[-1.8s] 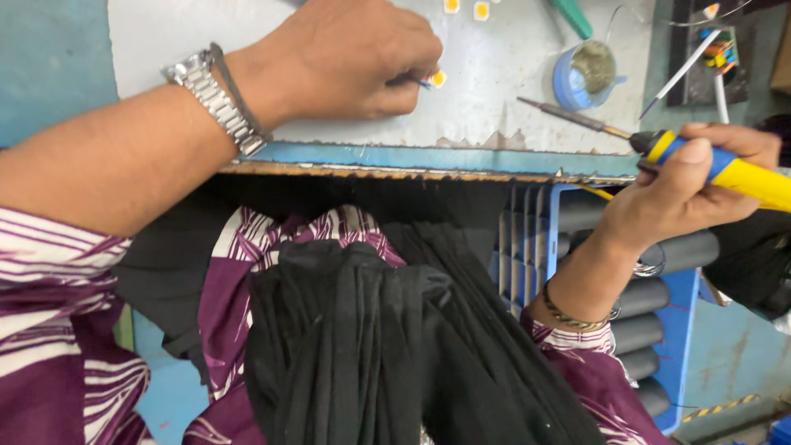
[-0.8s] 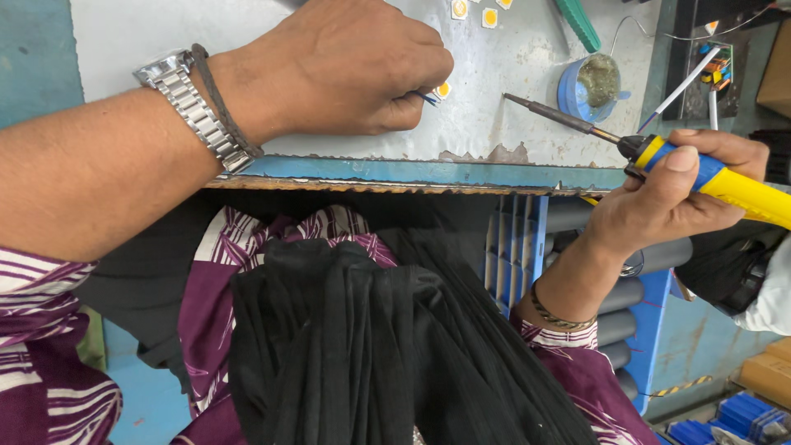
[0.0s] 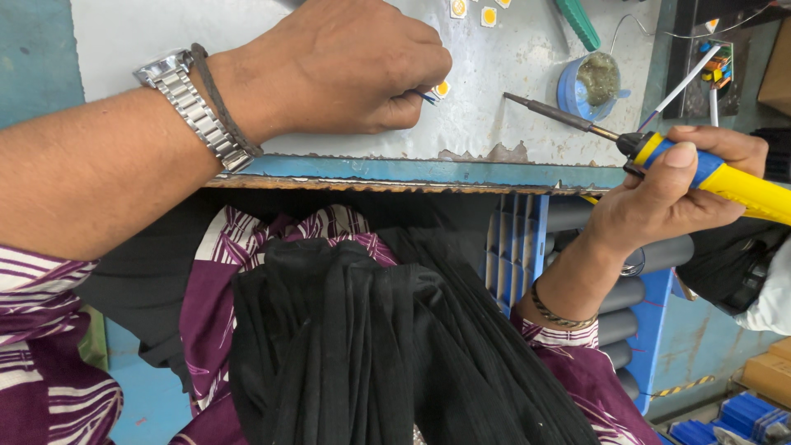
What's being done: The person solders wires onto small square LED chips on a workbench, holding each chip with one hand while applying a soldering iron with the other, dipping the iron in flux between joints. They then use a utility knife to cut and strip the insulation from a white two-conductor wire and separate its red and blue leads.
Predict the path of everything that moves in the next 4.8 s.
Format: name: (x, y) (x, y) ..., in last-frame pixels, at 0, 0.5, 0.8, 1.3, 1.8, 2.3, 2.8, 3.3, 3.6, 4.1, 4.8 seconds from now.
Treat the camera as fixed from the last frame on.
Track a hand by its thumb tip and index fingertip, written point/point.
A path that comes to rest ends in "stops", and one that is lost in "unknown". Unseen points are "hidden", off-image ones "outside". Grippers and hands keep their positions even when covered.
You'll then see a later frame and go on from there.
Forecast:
yellow and blue soldering iron: (664, 153) (662, 157) (662, 159) (691, 145) (674, 164) (630, 177) (622, 162) (613, 158) (624, 170) (629, 170) (618, 161)
small square LED chip: (441, 89) (444, 90) (449, 93) (449, 94) (446, 98) (454, 98) (461, 95) (462, 94) stops
white wire with red and blue leads: (426, 96) (430, 98) (434, 100) (435, 101) (432, 103) (400, 17) (402, 8) (398, 2) outside outside (402, 3)
left hand: (412, 92)/(399, 78) (414, 94)/(403, 79) (418, 94)/(407, 80) (420, 98)/(410, 84) (416, 103)/(412, 86) (422, 105)/(427, 91) (431, 102)/(436, 89) (430, 102)/(441, 89) (431, 104)/(442, 87) stops
right hand: (680, 151)/(683, 142) (678, 154)/(685, 147) (676, 153)/(687, 147) (727, 140)/(714, 136) (707, 174)/(682, 160) (652, 172)/(654, 162) (625, 144)/(635, 142) (601, 136)/(612, 135) (615, 152)/(631, 146) (619, 151)/(630, 150) (598, 140)/(612, 141)

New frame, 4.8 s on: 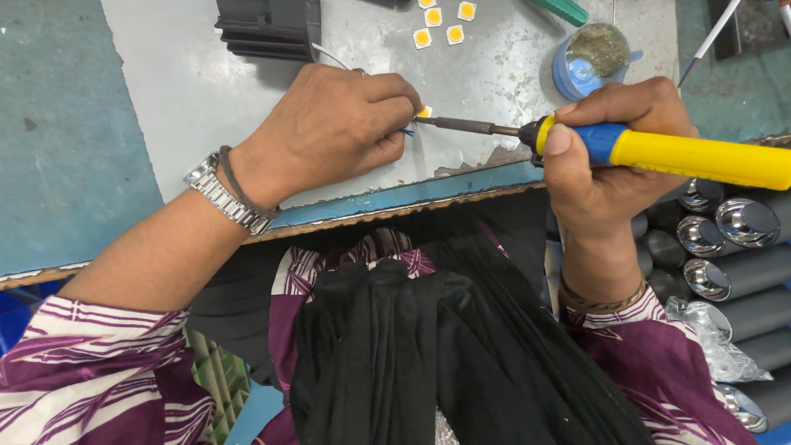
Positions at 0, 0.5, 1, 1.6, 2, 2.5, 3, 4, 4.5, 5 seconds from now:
yellow and blue soldering iron: (591, 141) (585, 150) (585, 144) (597, 149) (597, 144) (578, 139) (585, 145) (506, 116) (461, 107) (453, 112)
small square LED chip: (424, 112) (422, 112) (422, 112) (420, 114) (420, 114) (421, 114) (420, 114) (416, 125) (420, 121) (392, 138)
white wire with red and blue leads: (336, 59) (334, 58) (334, 59) (334, 64) (335, 64) (334, 65) (330, 65) (399, 126) (404, 121) (403, 112)
right hand: (556, 127)/(584, 119) (552, 130)/(580, 119) (550, 129)/(578, 121) (570, 136)/(609, 120) (574, 129)/(607, 119) (548, 126)/(580, 114) (556, 129)/(590, 111) (474, 127)/(498, 109) (443, 135)/(438, 113) (417, 134)/(431, 112)

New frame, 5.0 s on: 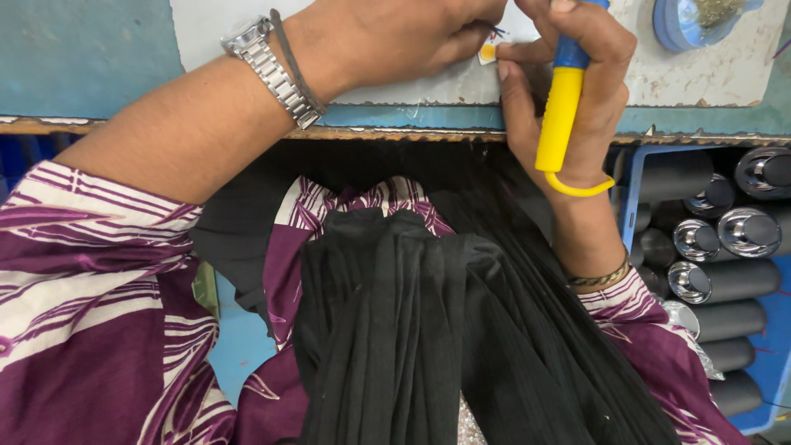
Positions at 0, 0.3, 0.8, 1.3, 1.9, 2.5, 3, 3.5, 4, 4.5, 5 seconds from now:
yellow and blue soldering iron: (577, 31) (571, 32) (593, 28) (594, 36) (587, 21) (593, 16) (593, 20) (591, 23) (589, 23) (587, 29) (598, 29)
small square LED chip: (488, 52) (489, 57) hidden hidden (494, 68) (492, 63) (493, 66) (491, 66) (492, 65) (499, 68) (505, 68)
white wire with red and blue leads: (493, 31) (494, 36) (505, 57) (512, 45) (495, 50) (493, 44) (488, 51) (482, 55) (486, 55) (479, 44) outside
left hand: (481, 41)/(479, 20) (480, 50)/(482, 32) (499, 66)/(499, 49) (500, 60)/(496, 54) (474, 57)/(489, 42) (474, 52)/(485, 36) (466, 55)/(493, 34) (468, 71)/(474, 49) (470, 66)/(467, 47) (455, 66)/(443, 49) (469, 70)/(473, 60)
right hand: (511, 57)/(562, 21) (496, 61)/(562, 20) (516, 68)/(577, 18) (511, 78)/(576, 26) (516, 64)/(570, 13) (508, 65)/(574, 11) (507, 69)/(573, 17) (506, 70)/(574, 20) (506, 68)/(574, 18) (511, 75)/(576, 29) (515, 72)/(587, 26)

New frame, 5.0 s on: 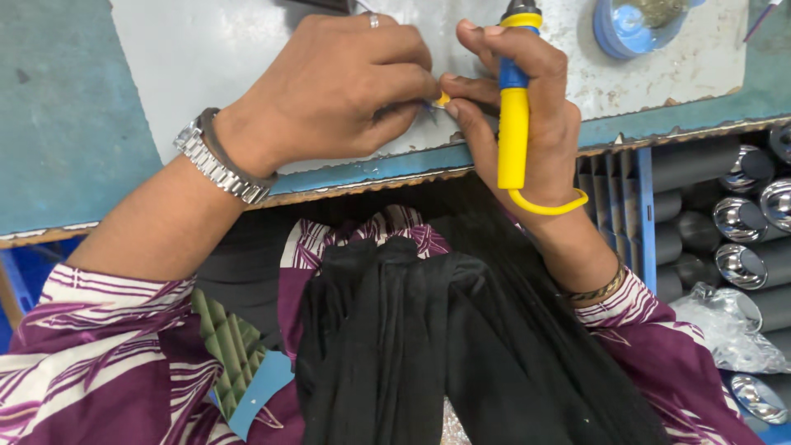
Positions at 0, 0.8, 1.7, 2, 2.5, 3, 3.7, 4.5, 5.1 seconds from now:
yellow and blue soldering iron: (518, 49) (521, 62) (520, 53) (517, 59) (519, 62) (520, 61) (590, 132) (666, 140) (630, 127)
white wire with red and blue leads: (366, 7) hidden hidden (381, 19) (381, 26) (382, 27) (388, 20) (392, 11) (394, 5)
black finned lamp housing: (324, 4) hidden hidden (317, 13) outside outside (297, 3) outside outside
left hand: (410, 105)/(409, 97) (437, 101)/(440, 79) (425, 108)/(418, 101) (423, 116)/(409, 105) (414, 111)/(405, 106) (417, 116)/(411, 103) (419, 105)/(409, 98) (419, 101)/(414, 91) (417, 93)/(415, 87)
right hand: (456, 98)/(500, 51) (447, 105)/(477, 67) (455, 97)/(504, 49) (455, 106)/(498, 62) (453, 105)/(500, 62) (453, 108)/(500, 66) (545, 152)/(600, 112) (679, 134)/(698, 123) (630, 114)/(652, 100)

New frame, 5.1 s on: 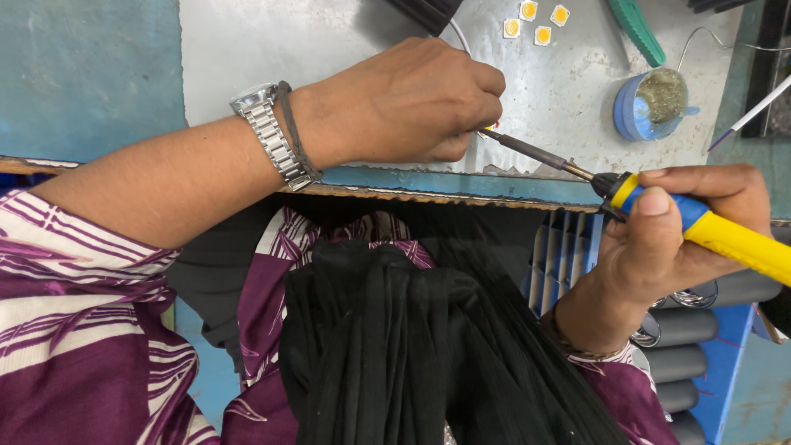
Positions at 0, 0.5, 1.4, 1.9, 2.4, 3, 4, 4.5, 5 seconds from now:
yellow and blue soldering iron: (645, 204) (671, 228) (749, 228) (706, 196) (728, 209) (659, 213) (661, 219) (652, 217) (652, 220)
white wire with red and blue leads: (462, 38) (460, 42) (447, 49) stops
left hand: (460, 123)/(459, 117) (457, 128)/(460, 121) (448, 145)/(454, 130) (446, 151)/(446, 129) (453, 138)/(448, 124) stops
right hand: (654, 194)/(663, 186) (672, 211)/(686, 195) (785, 219)/outside (724, 181)/(723, 179) (763, 197)/(780, 194) (659, 206)/(672, 190) (655, 211)/(666, 199) (640, 204)/(647, 200) (646, 209)/(657, 201)

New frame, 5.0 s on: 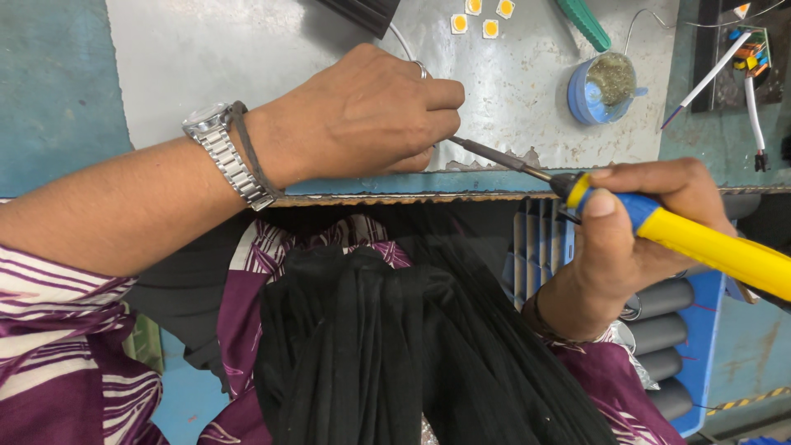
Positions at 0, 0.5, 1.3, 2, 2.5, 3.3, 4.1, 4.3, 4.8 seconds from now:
yellow and blue soldering iron: (612, 203) (614, 203) (624, 208) (658, 204) (627, 181) (629, 237) (590, 197) (589, 196) (584, 199)
white wire with red and blue leads: (404, 43) (405, 43) (404, 42) (403, 42) (397, 46) (389, 50) stops
right hand: (605, 193)/(616, 184) (605, 192)/(615, 185) (615, 198)/(635, 186) (682, 219)/(707, 184) (597, 229)/(652, 181) (646, 236)/(657, 211) (574, 187)/(582, 178) (572, 189)/(578, 178) (566, 187)/(570, 181)

